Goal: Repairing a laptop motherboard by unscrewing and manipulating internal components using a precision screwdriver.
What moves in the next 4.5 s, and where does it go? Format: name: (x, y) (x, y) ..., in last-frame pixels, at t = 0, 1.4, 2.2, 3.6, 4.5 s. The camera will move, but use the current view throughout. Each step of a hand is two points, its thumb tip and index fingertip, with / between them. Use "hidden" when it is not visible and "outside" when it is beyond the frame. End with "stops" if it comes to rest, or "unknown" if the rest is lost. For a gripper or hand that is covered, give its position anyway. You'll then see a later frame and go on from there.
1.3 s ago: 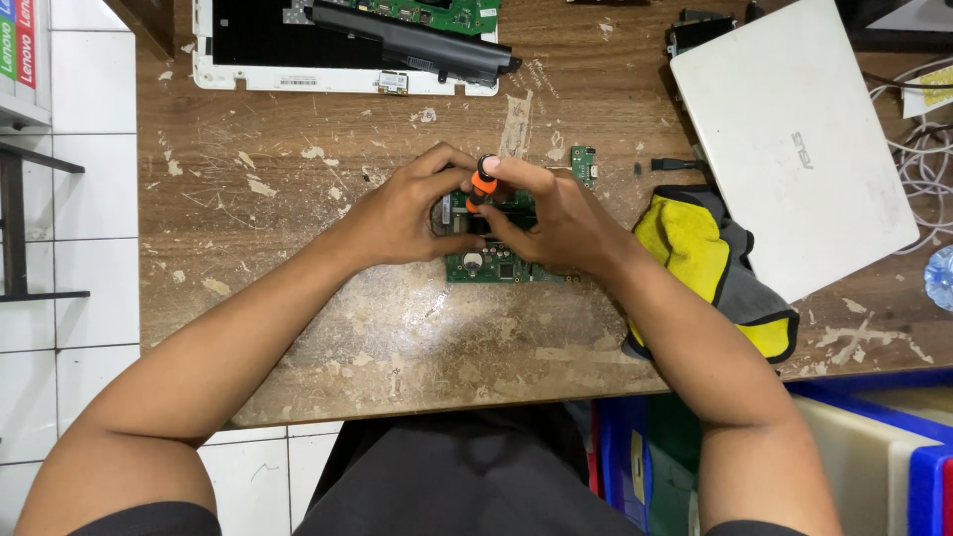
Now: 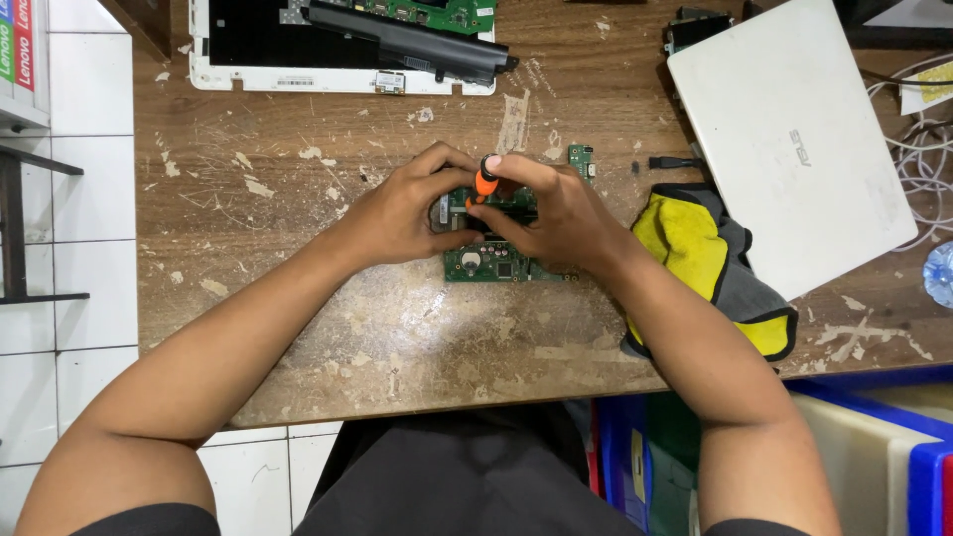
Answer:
left hand: (473, 241)/(478, 195) (478, 219)/(463, 199) (477, 222)/(468, 200) (472, 218)/(476, 208) (482, 226)/(473, 203)
right hand: (479, 216)/(491, 169) (482, 218)/(481, 185) stops

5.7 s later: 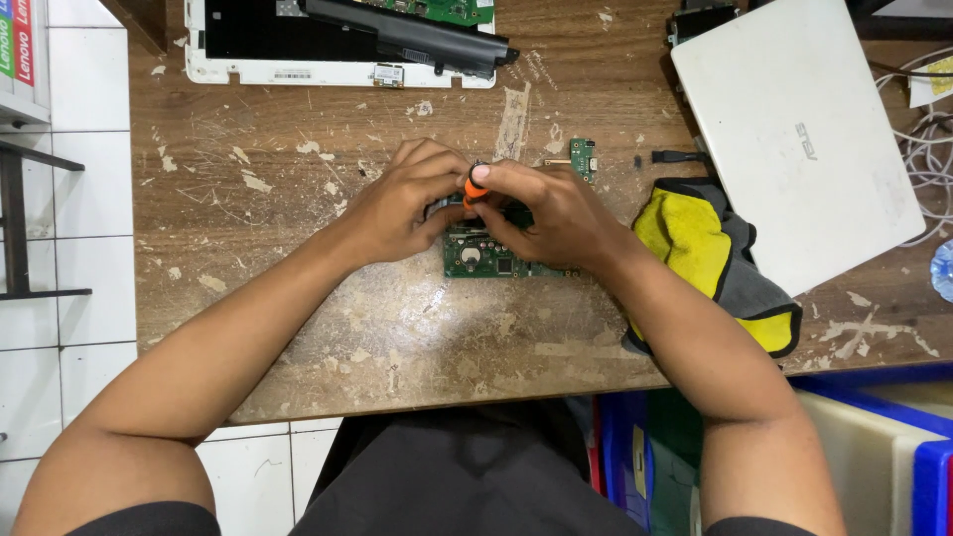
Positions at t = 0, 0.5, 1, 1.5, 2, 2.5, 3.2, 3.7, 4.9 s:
left hand: (472, 217)/(466, 205) (473, 216)/(461, 200) (478, 220)/(468, 197) (472, 217)/(470, 205) (475, 214)/(465, 195) (474, 211)/(471, 197) (481, 203)/(465, 169) (486, 205)/(480, 179) (491, 204)/(472, 190)

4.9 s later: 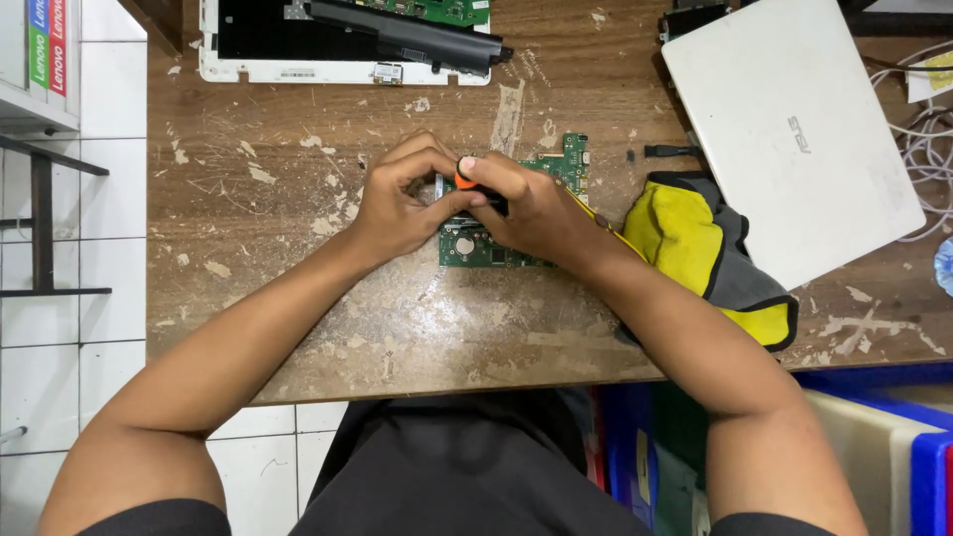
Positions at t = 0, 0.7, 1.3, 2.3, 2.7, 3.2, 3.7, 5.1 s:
orange and black precision screwdriver: (465, 179) (502, 145) (504, 145) (500, 163) (480, 182) (471, 201) (467, 207) (474, 198)
left hand: (482, 194)/(464, 182) (484, 266)/(490, 142) (488, 249)/(490, 140) (461, 231)/(480, 192) (456, 221)/(476, 192) (452, 195)/(477, 174) (487, 225)/(469, 189) (482, 217)/(481, 196)
right hand: (460, 198)/(461, 167) (484, 176)/(521, 110) (484, 178)/(521, 124) (484, 189)/(510, 138) (468, 217)/(484, 160) (471, 230)/(475, 182) (473, 225)/(474, 196) (465, 222)/(469, 183)

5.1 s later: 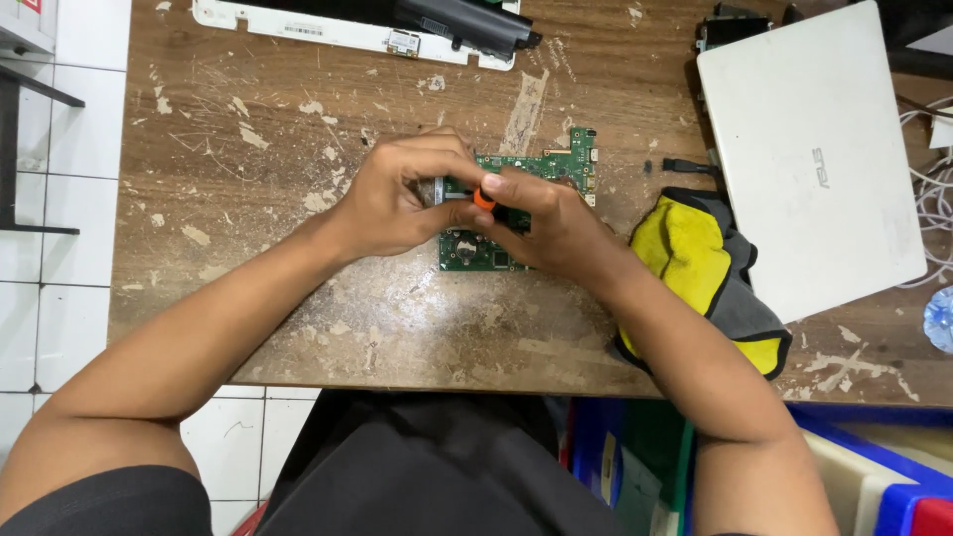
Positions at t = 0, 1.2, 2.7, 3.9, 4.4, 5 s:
orange and black precision screwdriver: (485, 197) (530, 151) (506, 173) (479, 172) (460, 173) (480, 152)
left hand: (491, 218)/(493, 195) (487, 220)/(491, 190) (478, 219)/(477, 188) (498, 271)/(490, 262) (490, 264)/(483, 265) (492, 257)/(484, 189)
right hand: (471, 219)/(484, 181) (517, 182)/(549, 120) (498, 202)/(512, 157) (481, 184)/(500, 175) (463, 189)/(468, 185) (490, 172)/(497, 165)

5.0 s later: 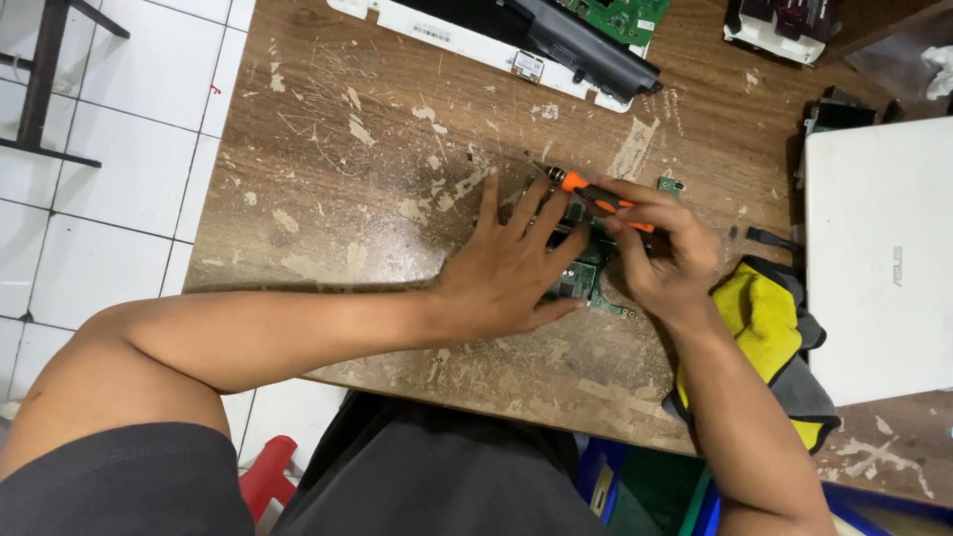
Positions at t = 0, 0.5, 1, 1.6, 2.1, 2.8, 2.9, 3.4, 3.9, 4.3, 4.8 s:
orange and black precision screwdriver: (599, 197) (619, 187) (622, 187) (620, 187) (619, 188) (604, 193) (602, 194) (594, 190) (585, 191) (575, 188) (606, 191)
left hand: (577, 296)/(583, 229) (581, 286)/(580, 213) (578, 285)/(575, 206) (577, 284)/(576, 203) (579, 305)/(594, 232) (572, 309)/(599, 242) (573, 309)/(598, 242) (572, 309)/(601, 242) (573, 308)/(599, 241) (574, 310)/(601, 242) (577, 304)/(590, 246)
right hand: (603, 219)/(614, 214) (635, 198)/(648, 188) (638, 198)/(654, 186) (637, 198)/(653, 187) (634, 200)/(653, 187) (615, 202)/(629, 194) (610, 204)/(627, 196) (596, 201)/(609, 194) (593, 202)/(599, 198) (585, 204)/(585, 199) (635, 201)/(638, 189)

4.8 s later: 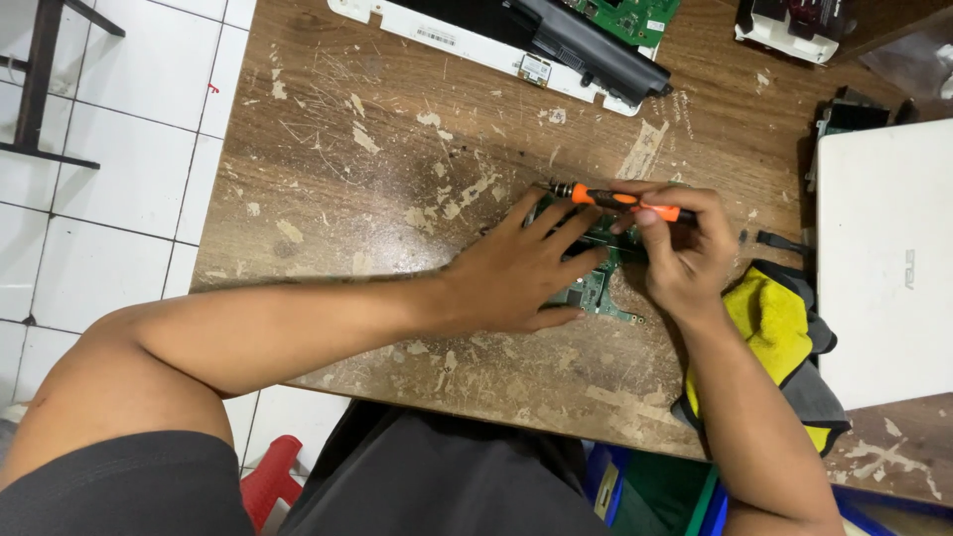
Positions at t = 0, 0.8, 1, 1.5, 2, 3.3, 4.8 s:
orange and black precision screwdriver: (615, 199) (683, 203) (682, 203) (681, 203) (682, 206) (669, 217) (704, 206)
left hand: (586, 313)/(598, 254) (584, 231)/(563, 208) (588, 218)/(604, 204) (582, 208)/(589, 204) (586, 213)/(587, 206) (597, 224)/(596, 215) (577, 317)/(622, 202)
right hand: (645, 210)/(648, 198) (744, 199)/(744, 185) (744, 198)/(743, 186) (735, 196)/(736, 186) (711, 198)/(729, 190) (684, 205)/(719, 184) (682, 204)/(779, 157)

